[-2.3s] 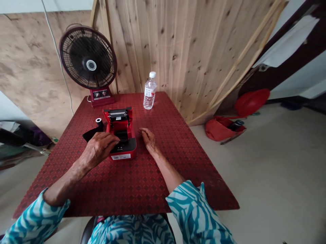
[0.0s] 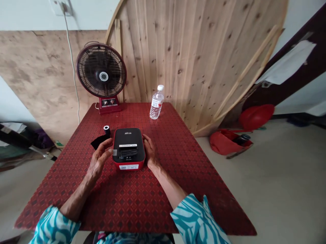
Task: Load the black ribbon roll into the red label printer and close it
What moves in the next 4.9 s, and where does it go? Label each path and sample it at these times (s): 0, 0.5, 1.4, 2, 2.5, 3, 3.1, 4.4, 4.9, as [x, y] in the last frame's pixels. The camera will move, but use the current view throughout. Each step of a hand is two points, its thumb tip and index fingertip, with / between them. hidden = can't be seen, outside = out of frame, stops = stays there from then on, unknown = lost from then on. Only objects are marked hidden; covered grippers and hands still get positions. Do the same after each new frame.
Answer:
black ribbon roll with white core: hidden hidden [129, 145] [129, 141] [87, 126] [95, 132] stops
black ribbon roll with white core: [107, 131] [107, 131] [107, 131] [107, 131] [107, 131] [107, 131] [107, 131] [112, 140] [130, 140]
left hand: [111, 149]/[112, 141] [115, 151]/[116, 139] [121, 143]/[122, 136] [127, 144]/[132, 142] [88, 128]/[88, 122] [97, 132]/[96, 129] [96, 132]/[95, 128] [110, 130]/[115, 127] [131, 145]/[133, 139]

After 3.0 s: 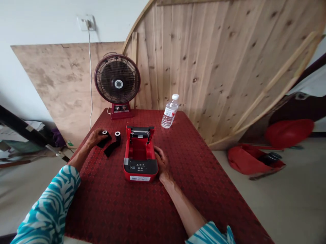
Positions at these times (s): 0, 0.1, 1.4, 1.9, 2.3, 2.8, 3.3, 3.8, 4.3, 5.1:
black ribbon roll with white core: [118, 138] [118, 138] [123, 147] [140, 149] [138, 151] [143, 154] [143, 154] [142, 154] [139, 157] hidden
left hand: [108, 137]/[107, 133] [107, 137]/[107, 132] [123, 137]/[128, 135] [142, 154]/[145, 148] [140, 153]/[144, 151] [143, 169]/[143, 160] [141, 166]/[141, 167] [138, 172]/[141, 173] [135, 176]/[142, 175] [129, 151]/[129, 142]
right hand: [155, 153]/[152, 148] [155, 153]/[152, 147] [154, 152]/[151, 147] [154, 152]/[151, 146] [154, 152]/[151, 146] [155, 153]/[151, 147] [155, 153]/[151, 147] [154, 152]/[152, 146] [157, 134]/[149, 141] [155, 151]/[153, 144]

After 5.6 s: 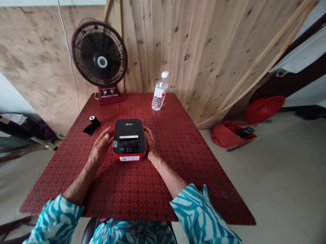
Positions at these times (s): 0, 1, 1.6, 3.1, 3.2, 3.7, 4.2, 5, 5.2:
black ribbon roll with white core: [94, 121] [94, 121] [94, 121] [94, 121] [94, 121] [94, 121] [94, 121] [98, 132] [121, 135]
black ribbon roll with white core: hidden hidden hidden [127, 129] [109, 119] [111, 121] stops
left hand: [108, 134]/[112, 128] [113, 139]/[113, 129] [117, 144]/[120, 130] [122, 133]/[128, 122] [110, 126]/[114, 113] [110, 123]/[110, 119] [87, 116]/[86, 114] [98, 135]/[99, 131] [125, 140]/[122, 135]

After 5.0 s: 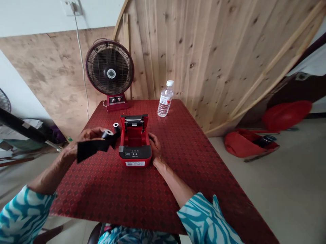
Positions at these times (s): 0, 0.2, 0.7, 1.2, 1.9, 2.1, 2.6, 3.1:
black ribbon roll with white core: [107, 138] [128, 140] [125, 143] [135, 139] [135, 142] stops
left hand: [107, 140]/[108, 137] [131, 145]/[129, 141] [128, 139]/[132, 139] [136, 141]/[140, 137] [135, 143]/[138, 139] [134, 150]/[138, 146] [137, 142]/[136, 145] [137, 158]/[141, 159]

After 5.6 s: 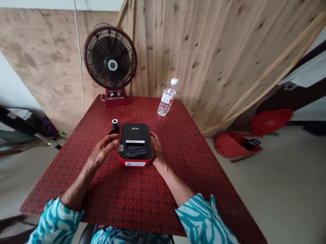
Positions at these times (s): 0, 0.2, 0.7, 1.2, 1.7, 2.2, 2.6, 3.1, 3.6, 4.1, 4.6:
black ribbon roll with white core: hidden hidden hidden [136, 141] [134, 142] [136, 139] [124, 133] [101, 132] stops
black ribbon roll with white core: [116, 125] [116, 125] [116, 125] [116, 125] [116, 125] [116, 125] [116, 125] [116, 125] [116, 125] [108, 125] [138, 137]
left hand: [117, 141]/[119, 135] [120, 145]/[121, 135] [122, 147]/[124, 133] [122, 147]/[125, 134] [136, 137]/[138, 140] [136, 140]/[140, 137] [122, 133]/[126, 124] [103, 132]/[103, 127] [114, 127]/[116, 124] [109, 126]/[111, 120] [136, 140]/[138, 135]

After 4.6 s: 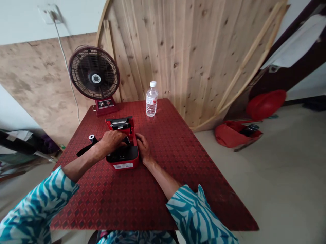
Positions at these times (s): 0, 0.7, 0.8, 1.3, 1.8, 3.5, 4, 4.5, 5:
left hand: [124, 144]/[126, 139] [121, 158]/[121, 146] [122, 157]/[124, 149] [120, 159]/[123, 160] [120, 164]/[124, 162] [108, 147]/[112, 137] [109, 152]/[112, 138] [109, 152]/[113, 139] [109, 152]/[114, 139]
right hand: [137, 139]/[134, 134] [137, 139]/[135, 134] [137, 139]/[135, 134] [137, 139]/[135, 134] [138, 122]/[134, 119] [137, 136]/[135, 133] unknown

